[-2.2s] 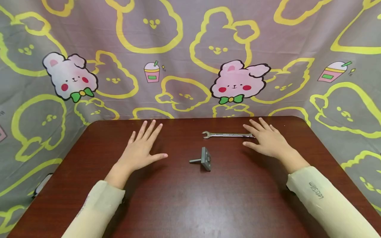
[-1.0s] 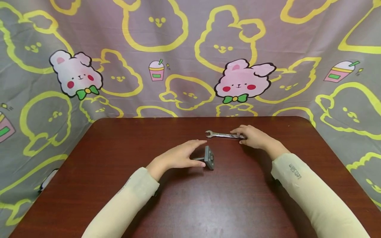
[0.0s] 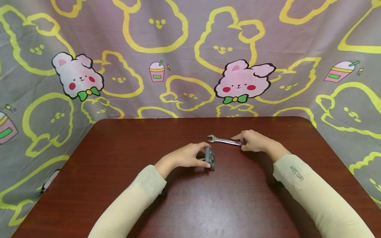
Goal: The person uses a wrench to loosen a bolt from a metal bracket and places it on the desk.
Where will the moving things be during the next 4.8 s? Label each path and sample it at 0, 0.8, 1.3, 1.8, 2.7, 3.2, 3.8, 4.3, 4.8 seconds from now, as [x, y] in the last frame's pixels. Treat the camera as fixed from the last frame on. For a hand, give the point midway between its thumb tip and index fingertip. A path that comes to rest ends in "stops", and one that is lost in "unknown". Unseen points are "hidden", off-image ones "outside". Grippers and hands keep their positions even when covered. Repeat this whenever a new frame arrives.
silver combination wrench: [231, 141] [233, 141] [231, 141] [229, 142] [223, 148] [222, 148] [219, 150] [220, 151] [223, 158]
gray metal bracket with bolt: [210, 158] [210, 158] [206, 159] [201, 153] [195, 140] [193, 137] [194, 135] [197, 139] [202, 160]
left hand: [210, 157] [212, 158] [208, 159] [202, 153] [198, 141] [195, 138] [196, 136] [198, 141] [204, 161]
right hand: [237, 143] [237, 144] [237, 146] [235, 146] [226, 152] [224, 152] [219, 153] [221, 154] [228, 158]

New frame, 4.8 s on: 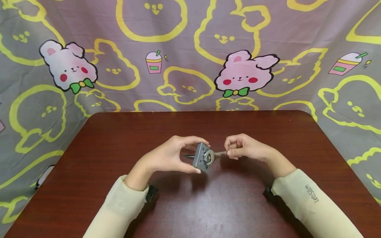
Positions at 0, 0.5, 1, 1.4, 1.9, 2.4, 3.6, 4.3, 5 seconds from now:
silver combination wrench: [224, 154] [231, 141] [224, 143] [219, 145] [215, 148] [218, 146] [226, 140] [223, 144] [225, 155]
gray metal bracket with bolt: [202, 157] [199, 140] [196, 129] [192, 126] [192, 125] [193, 133] [194, 132] [196, 134] [202, 162]
left hand: [204, 158] [200, 142] [197, 129] [193, 126] [192, 126] [194, 135] [195, 133] [196, 135] [202, 162]
right hand: [228, 154] [233, 144] [226, 147] [221, 149] [217, 151] [220, 149] [229, 143] [226, 148] [228, 157]

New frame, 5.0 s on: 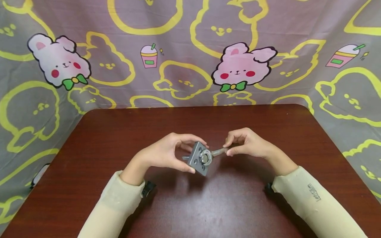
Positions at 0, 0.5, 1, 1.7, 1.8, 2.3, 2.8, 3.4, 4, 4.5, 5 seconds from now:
silver combination wrench: [223, 151] [232, 136] [219, 142] [215, 144] [215, 143] [214, 144] [217, 154] [223, 137] [214, 134] [213, 135] [214, 145]
gray metal bracket with bolt: [199, 158] [195, 135] [191, 125] [190, 124] [190, 124] [190, 137] [193, 166] [191, 132] [187, 119] [188, 121] [189, 145]
left hand: [200, 158] [195, 137] [192, 126] [192, 125] [192, 125] [189, 139] [195, 165] [191, 134] [189, 120] [190, 121] [190, 144]
right hand: [226, 153] [233, 140] [219, 146] [214, 147] [215, 146] [216, 147] [221, 156] [225, 141] [214, 137] [213, 138] [215, 147]

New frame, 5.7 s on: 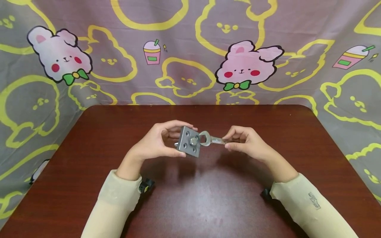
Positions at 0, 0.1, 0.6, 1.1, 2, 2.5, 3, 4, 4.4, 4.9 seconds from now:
silver combination wrench: [223, 141] [223, 138] [217, 138] [215, 139] [217, 146] [216, 155] [228, 136] [219, 141] [222, 144] [223, 152]
gray metal bracket with bolt: [189, 141] [190, 133] [189, 122] [192, 121] [193, 145] [195, 167] [196, 134] [196, 128] [199, 141] [204, 164]
left hand: [189, 141] [189, 135] [191, 123] [193, 122] [194, 146] [196, 165] [196, 136] [197, 131] [199, 143] [205, 165]
right hand: [224, 144] [224, 142] [217, 140] [215, 142] [219, 148] [219, 156] [228, 140] [220, 144] [223, 147] [226, 153]

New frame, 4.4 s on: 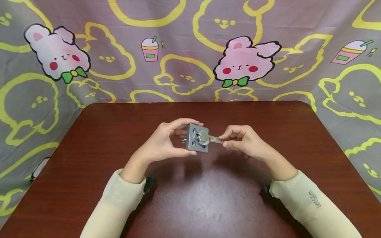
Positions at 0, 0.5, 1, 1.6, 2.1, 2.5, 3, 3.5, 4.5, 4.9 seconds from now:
silver combination wrench: [220, 141] [221, 148] [222, 142] [229, 129] [224, 135] [223, 136] [221, 149] [223, 150] [232, 127] [223, 135]
gray metal bracket with bolt: [197, 138] [202, 160] [199, 160] [193, 123] [193, 122] [195, 132] [196, 163] [196, 173] [193, 127] [189, 119]
left hand: [197, 139] [203, 161] [200, 160] [193, 124] [193, 123] [194, 134] [199, 162] [198, 170] [192, 128] [189, 119]
right hand: [221, 143] [224, 149] [224, 142] [231, 134] [224, 140] [224, 140] [225, 150] [224, 153] [233, 132] [221, 137]

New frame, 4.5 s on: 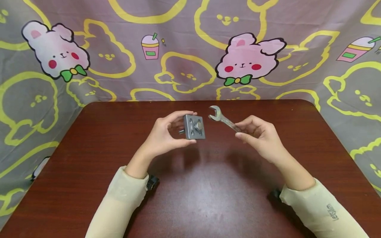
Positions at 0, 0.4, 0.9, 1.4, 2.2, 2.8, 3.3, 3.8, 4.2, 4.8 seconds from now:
silver combination wrench: [235, 128] [225, 135] [218, 137] [219, 137] [221, 148] [232, 134] [220, 138] [217, 139] [217, 140] [217, 149]
gray metal bracket with bolt: [194, 127] [191, 119] [191, 120] [194, 136] [192, 165] [191, 132] [188, 123] [192, 126] [191, 136] [192, 161]
left hand: [194, 128] [190, 120] [191, 121] [194, 138] [193, 163] [190, 133] [189, 123] [191, 127] [191, 136] [193, 160]
right hand: [236, 132] [223, 138] [218, 139] [222, 141] [222, 152] [233, 137] [220, 140] [217, 142] [217, 143] [217, 151]

